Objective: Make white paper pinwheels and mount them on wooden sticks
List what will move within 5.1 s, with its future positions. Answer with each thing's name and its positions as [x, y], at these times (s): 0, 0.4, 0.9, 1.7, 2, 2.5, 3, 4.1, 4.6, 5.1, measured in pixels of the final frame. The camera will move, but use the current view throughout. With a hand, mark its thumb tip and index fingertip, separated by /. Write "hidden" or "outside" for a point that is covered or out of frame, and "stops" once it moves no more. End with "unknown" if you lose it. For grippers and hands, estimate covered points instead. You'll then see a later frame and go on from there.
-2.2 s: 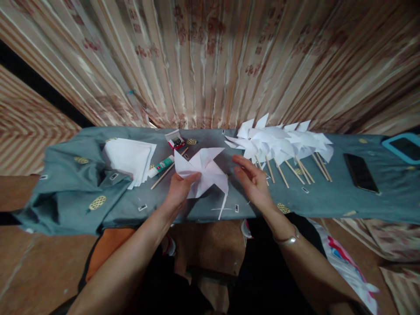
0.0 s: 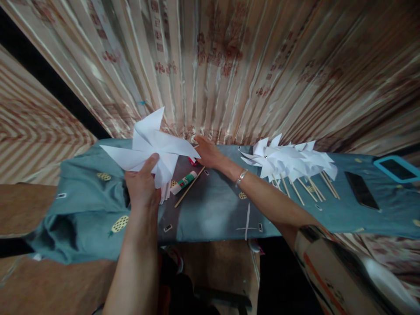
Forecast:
white paper pinwheel: [156, 151] [159, 152] [160, 153] [191, 158] [196, 159] [204, 162] [216, 166] [244, 186] stops
metal thumbtack: hidden hidden hidden hidden [235, 190] [232, 195] [237, 197] [247, 192] stops
left hand: [161, 153]/[150, 148] [164, 154]/[154, 151] [164, 154]/[156, 151] [197, 158]/[187, 152] [202, 160]/[193, 156] [209, 164]/[201, 164] [219, 168]/[213, 167] [247, 190]/[242, 187] stops
right hand: [195, 157]/[192, 157] [195, 158]/[192, 157] [195, 156]/[192, 155] [236, 197]/[234, 199] [240, 194]/[235, 192] [235, 197]/[231, 196] [239, 198]/[238, 200] [253, 195]/[249, 195] stops

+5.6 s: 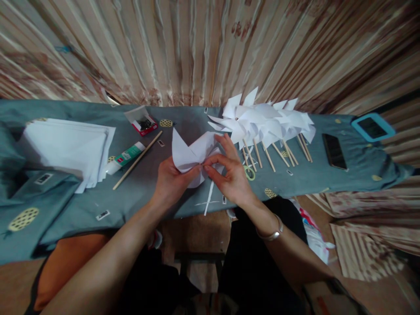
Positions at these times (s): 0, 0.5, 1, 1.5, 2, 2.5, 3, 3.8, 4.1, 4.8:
left hand: [203, 166]/[199, 157] [202, 166]/[198, 156] [202, 164]/[197, 157] [203, 164]/[197, 158] [205, 167]/[199, 161] [201, 167]/[194, 161] [200, 167]/[194, 164] [199, 168]/[191, 166] [198, 169]/[191, 166] [199, 171]/[194, 164]
right hand: [206, 167]/[204, 168] [205, 167]/[206, 160] [203, 166]/[225, 132] [203, 167]/[206, 161] [204, 169]/[206, 167] [203, 169]/[204, 166] [202, 170]/[203, 167] stops

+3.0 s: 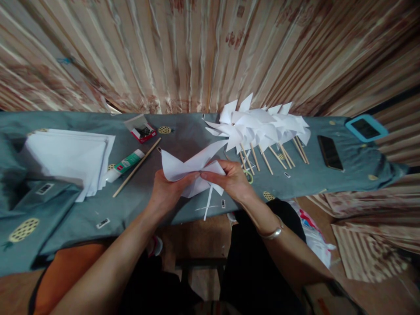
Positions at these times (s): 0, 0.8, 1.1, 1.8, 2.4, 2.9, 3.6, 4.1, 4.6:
white paper pinwheel: [196, 170] [196, 172] [197, 171] [196, 170] [195, 170] [195, 172] [216, 159] [232, 164] [202, 188]
wooden stick: [136, 167] [136, 167] [136, 167] [136, 167] [136, 167] [136, 167] [136, 167] [142, 161] [167, 173]
metal thumbtack: [199, 174] [199, 175] [199, 175] [198, 174] [198, 175] [197, 176] [220, 160] [238, 162] hidden
left hand: [199, 173]/[192, 170] [198, 174]/[190, 172] [197, 175]/[190, 172] [198, 177]/[193, 170] [197, 176]/[193, 171] [197, 177]/[194, 173] [154, 159]/[159, 153] [152, 154]/[159, 143] [179, 166]/[186, 162]
right hand: [201, 176]/[202, 173] [200, 177]/[201, 173] [200, 177]/[200, 174] [199, 175]/[203, 175] [198, 176]/[202, 176] [195, 177]/[200, 176] [222, 161]/[225, 159] [238, 164]/[241, 159] [211, 190]/[207, 188]

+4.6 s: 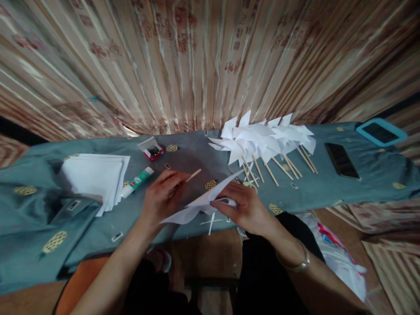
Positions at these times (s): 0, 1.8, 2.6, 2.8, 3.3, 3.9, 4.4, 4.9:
white paper pinwheel: [205, 202] hidden hidden [207, 216] [206, 209] [205, 207] [199, 202] [198, 200]
wooden stick: [174, 188] [182, 207] [182, 207] [180, 208] [176, 209] [172, 210] [169, 212] [169, 214]
left hand: [185, 182]/[191, 177] [196, 203]/[198, 202] [196, 203]/[198, 202] [194, 203]/[198, 201] [194, 201]/[199, 202] [190, 202]/[195, 202] [189, 203]/[194, 203] [190, 205]/[194, 206]

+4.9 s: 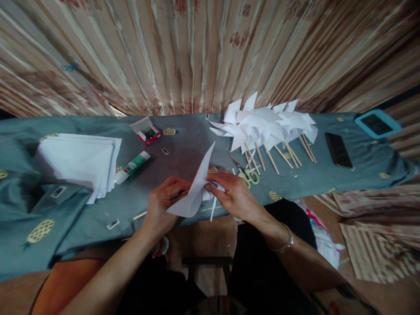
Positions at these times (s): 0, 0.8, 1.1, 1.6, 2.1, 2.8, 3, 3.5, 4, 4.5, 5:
white paper pinwheel: [200, 187] [208, 174] [210, 176] [209, 179] [208, 181] [203, 185] [202, 185] [206, 170] [197, 142] [183, 127] [188, 125]
wooden stick: [169, 202] [179, 189] [183, 190] [184, 191] hidden hidden hidden [180, 188] [179, 173] [184, 173] [191, 171]
metal thumbtack: hidden hidden hidden hidden hidden hidden hidden [208, 170] [199, 142] [184, 126] [188, 124]
left hand: [191, 192]/[195, 193] [188, 188]/[191, 188] [188, 190]/[192, 195] [183, 194]/[187, 197] [179, 198]/[185, 200] [176, 204]/[180, 207] [177, 201]/[180, 205] [184, 190]/[186, 194] [186, 173]/[188, 173] [188, 168]/[190, 164] [196, 165]/[195, 161]
right hand: [206, 186]/[202, 183] [215, 174]/[212, 171] [215, 174]/[211, 170] [215, 177]/[209, 175] [213, 181]/[207, 180] [208, 183]/[203, 185] [208, 183]/[204, 183] [218, 171]/[216, 150] [236, 149]/[232, 140] [216, 161]/[214, 154] [189, 195]/[193, 200]

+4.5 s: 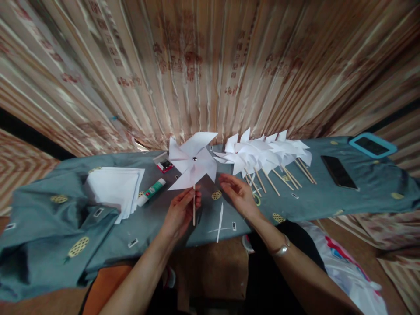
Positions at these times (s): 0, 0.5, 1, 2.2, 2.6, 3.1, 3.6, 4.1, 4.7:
white paper pinwheel: [194, 159] [197, 158] [198, 154] [214, 160] [214, 160] [212, 160] [213, 159] [211, 159] [217, 160]
wooden stick: [194, 195] [200, 194] [202, 189] [210, 191] [210, 191] [210, 197] [210, 198] [208, 194] [209, 194]
metal thumbtack: [195, 158] [197, 157] [198, 154] [214, 159] [214, 160] [212, 160] [213, 159] [211, 159] [217, 160]
left hand: [198, 191]/[199, 187] [204, 188]/[203, 185] [208, 194]/[205, 190] [214, 199]/[212, 195] stops
right hand: [220, 184]/[219, 179] [199, 215]/[202, 220] [202, 209]/[204, 215] [230, 169]/[226, 166] [229, 172]/[227, 166] [224, 175]/[225, 169] [224, 175]/[225, 169] [238, 168]/[235, 173] [239, 166]/[238, 166]

